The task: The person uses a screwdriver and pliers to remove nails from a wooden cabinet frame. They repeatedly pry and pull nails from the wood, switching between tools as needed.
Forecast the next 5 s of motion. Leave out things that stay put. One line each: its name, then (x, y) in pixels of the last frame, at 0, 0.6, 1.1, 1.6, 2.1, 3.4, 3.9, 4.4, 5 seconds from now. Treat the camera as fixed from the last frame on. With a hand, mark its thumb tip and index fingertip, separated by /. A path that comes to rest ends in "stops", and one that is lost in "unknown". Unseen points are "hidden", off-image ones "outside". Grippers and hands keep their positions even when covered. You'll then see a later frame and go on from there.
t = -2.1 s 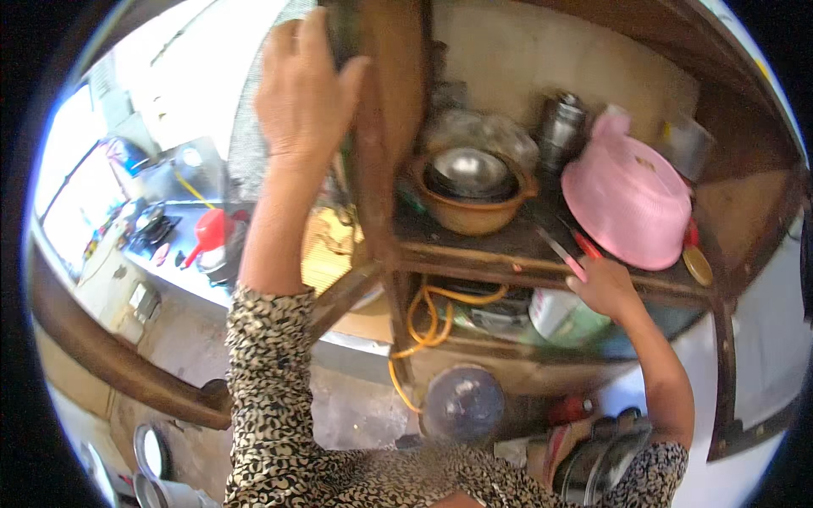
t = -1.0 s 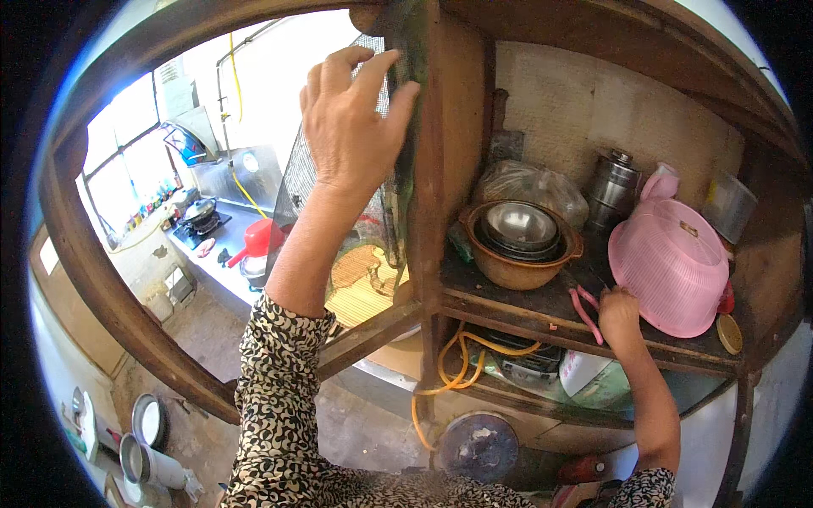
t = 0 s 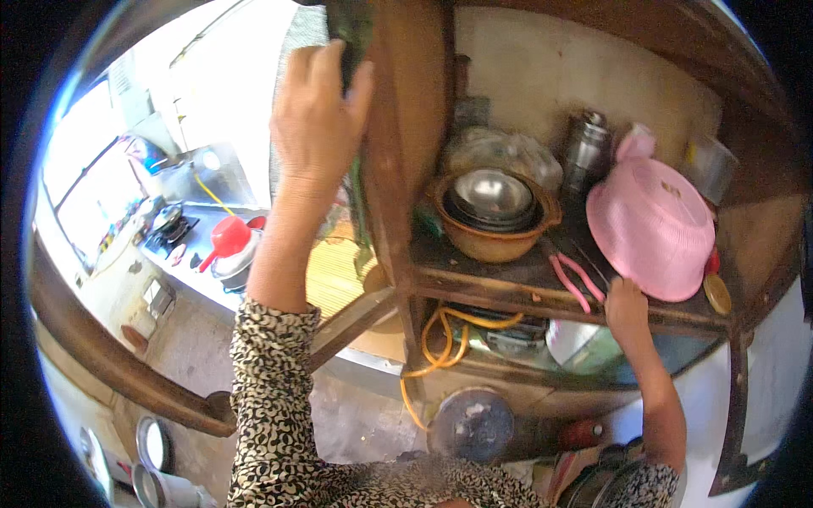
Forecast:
red-handled screwdriver: (602, 277) (486, 178) (426, 135) (415, 115) (403, 118) (405, 124) (355, 81) (402, 136) (340, 138)
dark mesh screen with green edging: (343, 184) (324, 178) (345, 173) (345, 164) (336, 127) (335, 141) (333, 143) (340, 137) (342, 125)
left hand: (364, 65)/(340, 44) (334, 51)/(324, 50) (343, 62)/(334, 60) (352, 74)/(310, 45) (352, 82)/(314, 58) (356, 96)/(328, 71) (373, 110)/(332, 74) (380, 118)/(343, 79) (387, 126)/(347, 81)
right hand: (613, 294)/(617, 292) (491, 195)/(478, 163) (423, 158)/(425, 121) (414, 142)/(420, 102) (400, 143)/(405, 106) (404, 148)/(410, 126) (371, 107)/(382, 80) (413, 159)/(411, 136) (349, 151)/(334, 154)

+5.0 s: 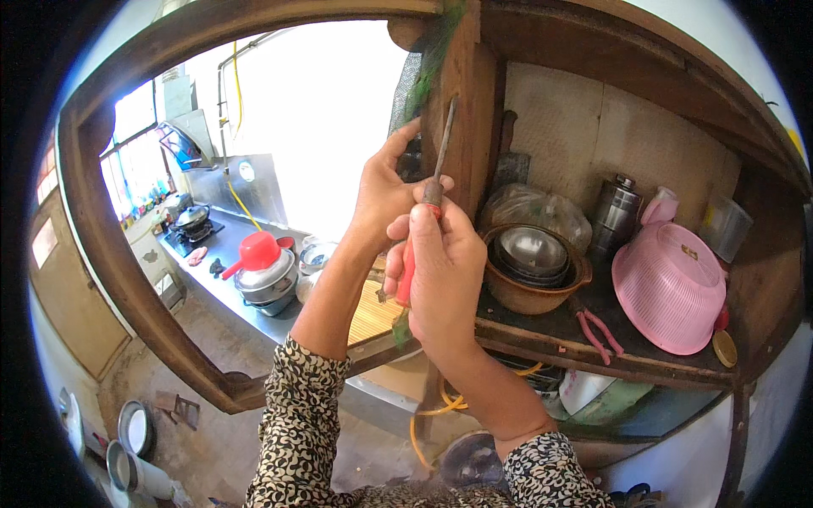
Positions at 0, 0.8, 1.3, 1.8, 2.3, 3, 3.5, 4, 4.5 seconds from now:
red-handled screwdriver: (432, 197) (467, 215) (554, 115) (548, 95) (540, 95) (544, 53) (546, 59) (533, 36) (521, 191)
dark mesh screen with green edging: (408, 171) (409, 190) (406, 181) (397, 179) (395, 178) (398, 177) (402, 177) (400, 183) (407, 178)
left hand: (452, 181)/(417, 127) (447, 180)/(418, 122) (441, 185)/(409, 127) (437, 188)/(402, 128) (437, 192)/(400, 132) (436, 189)/(399, 130) (442, 188)/(409, 129) stops
right hand: (422, 204)/(404, 202) (481, 217)/(441, 213) (562, 128)/(557, 104) (556, 103)/(546, 85) (551, 98)/(550, 105) (561, 60)/(542, 29) (553, 66)/(551, 52) (560, 39)/(585, 26) (524, 197)/(508, 204)

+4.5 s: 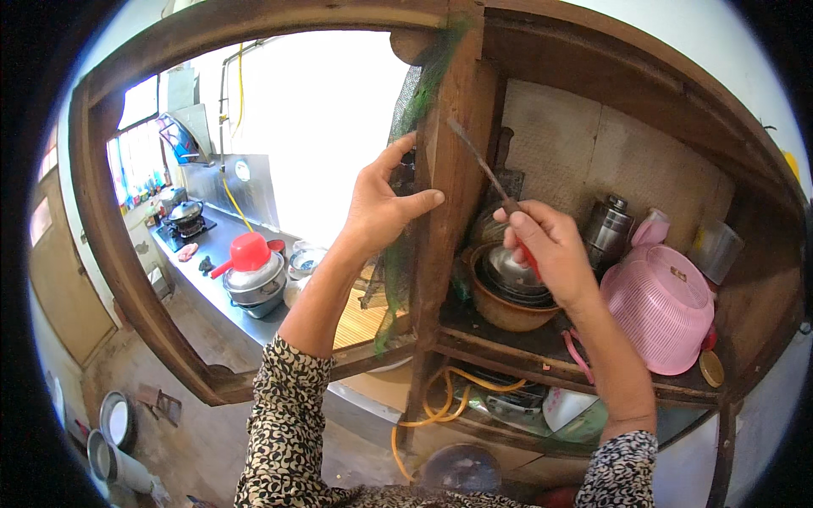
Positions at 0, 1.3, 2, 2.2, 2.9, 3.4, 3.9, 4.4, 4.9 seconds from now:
red-handled screwdriver: (511, 207) (458, 216) (437, 218) (436, 215) (464, 230) (461, 212) (452, 218) (425, 200) (414, 209)
dark mesh screen with green edging: (401, 188) (398, 189) (401, 185) (402, 185) (404, 188) (404, 186) (408, 186) (406, 170) (405, 178)
right hand: (513, 213)/(497, 219) (459, 217)/(437, 227) (449, 209)/(411, 218) (434, 216)/(413, 221) (463, 231)/(446, 239) (459, 216)/(440, 226) (449, 221)/(432, 231) (444, 179)/(403, 190) (413, 199)/(389, 211)

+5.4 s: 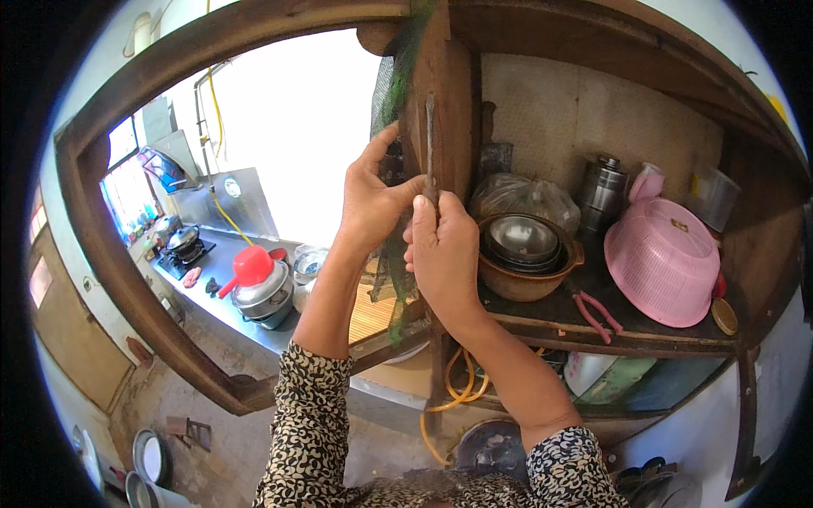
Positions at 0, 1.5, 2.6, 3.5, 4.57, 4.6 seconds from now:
pink-handled pliers: (592, 310) (592, 310) (585, 302) (606, 301) (511, 107) (511, 108)
red-handled screwdriver: (429, 190) (473, 172) hidden hidden (598, 305) (598, 305)
dark mesh screen with green edging: (391, 171) (388, 175) (384, 176) (387, 170) (378, 178) (376, 180)
right hand: (421, 196)/(418, 213) (493, 125)/(460, 139) (582, 315)/(596, 307) (616, 298)/(606, 303) (574, 149)/(558, 131) (578, 147)/(561, 126)

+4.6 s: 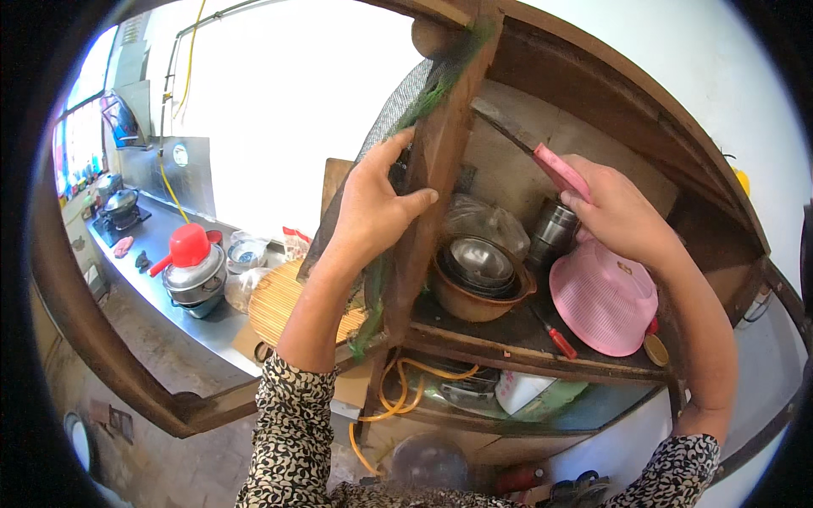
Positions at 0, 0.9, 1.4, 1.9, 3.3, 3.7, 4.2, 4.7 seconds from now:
pink-handled pliers: (539, 155) (528, 136) (523, 141) (530, 146) (538, 139) (541, 127) (534, 143) (539, 143)
dark mesh screen with green edging: (368, 184) (352, 208) (347, 210) (349, 211) (346, 212) (342, 211) (357, 211) (357, 211)
left hand: (431, 196)/(404, 132) (434, 192)/(411, 132) (435, 192)/(414, 133) (440, 193)/(418, 135) (434, 193)/(411, 135) (420, 186)/(410, 137) (518, 143)/(535, 157) (519, 130)/(548, 139)
right hand: (571, 198)/(558, 175) (594, 191)/(599, 118) (574, 171)/(593, 158) (578, 181)/(596, 163) (593, 166)/(602, 138) (599, 158)/(616, 117) (594, 162)/(612, 121) (590, 206)/(611, 121)

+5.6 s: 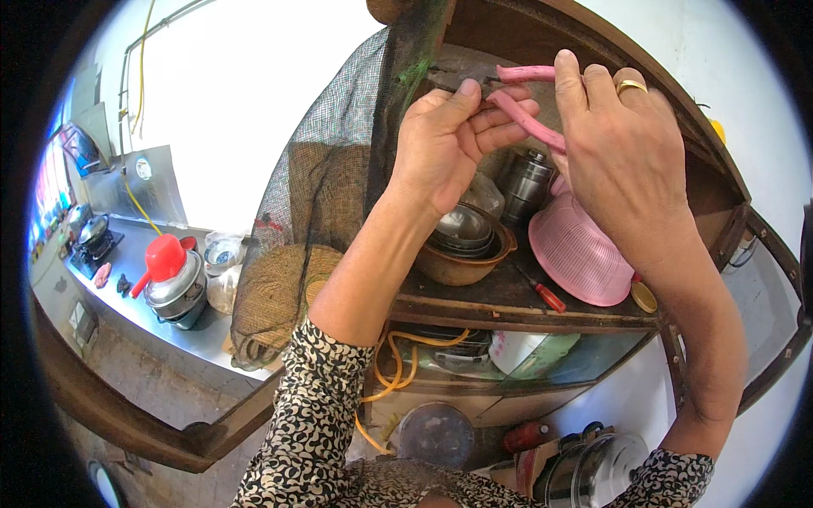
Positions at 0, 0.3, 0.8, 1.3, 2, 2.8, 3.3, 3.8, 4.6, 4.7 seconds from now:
pink-handled pliers: (498, 85) (495, 87) (497, 85) (497, 88) (554, 183) (533, 135) (508, 99) (504, 87) stops
left hand: (466, 75)/(505, 85) (462, 78)/(499, 88) (417, 102)/(407, 86) (414, 116)/(373, 75) (416, 116)/(375, 78) (454, 180)/(445, 148) (509, 108)/(528, 121) (498, 94)/(531, 108) (484, 98)/(517, 101) (487, 98)/(520, 104)
right hand: (575, 108)/(575, 61) (568, 133)/(567, 60) (575, 116)/(575, 79) (565, 130)/(572, 98) (600, 228)/(591, 210) (557, 190)/(549, 181) (566, 127)/(578, 79) (548, 109)/(569, 59) (576, 125)/(563, 61) (575, 125)/(563, 63)

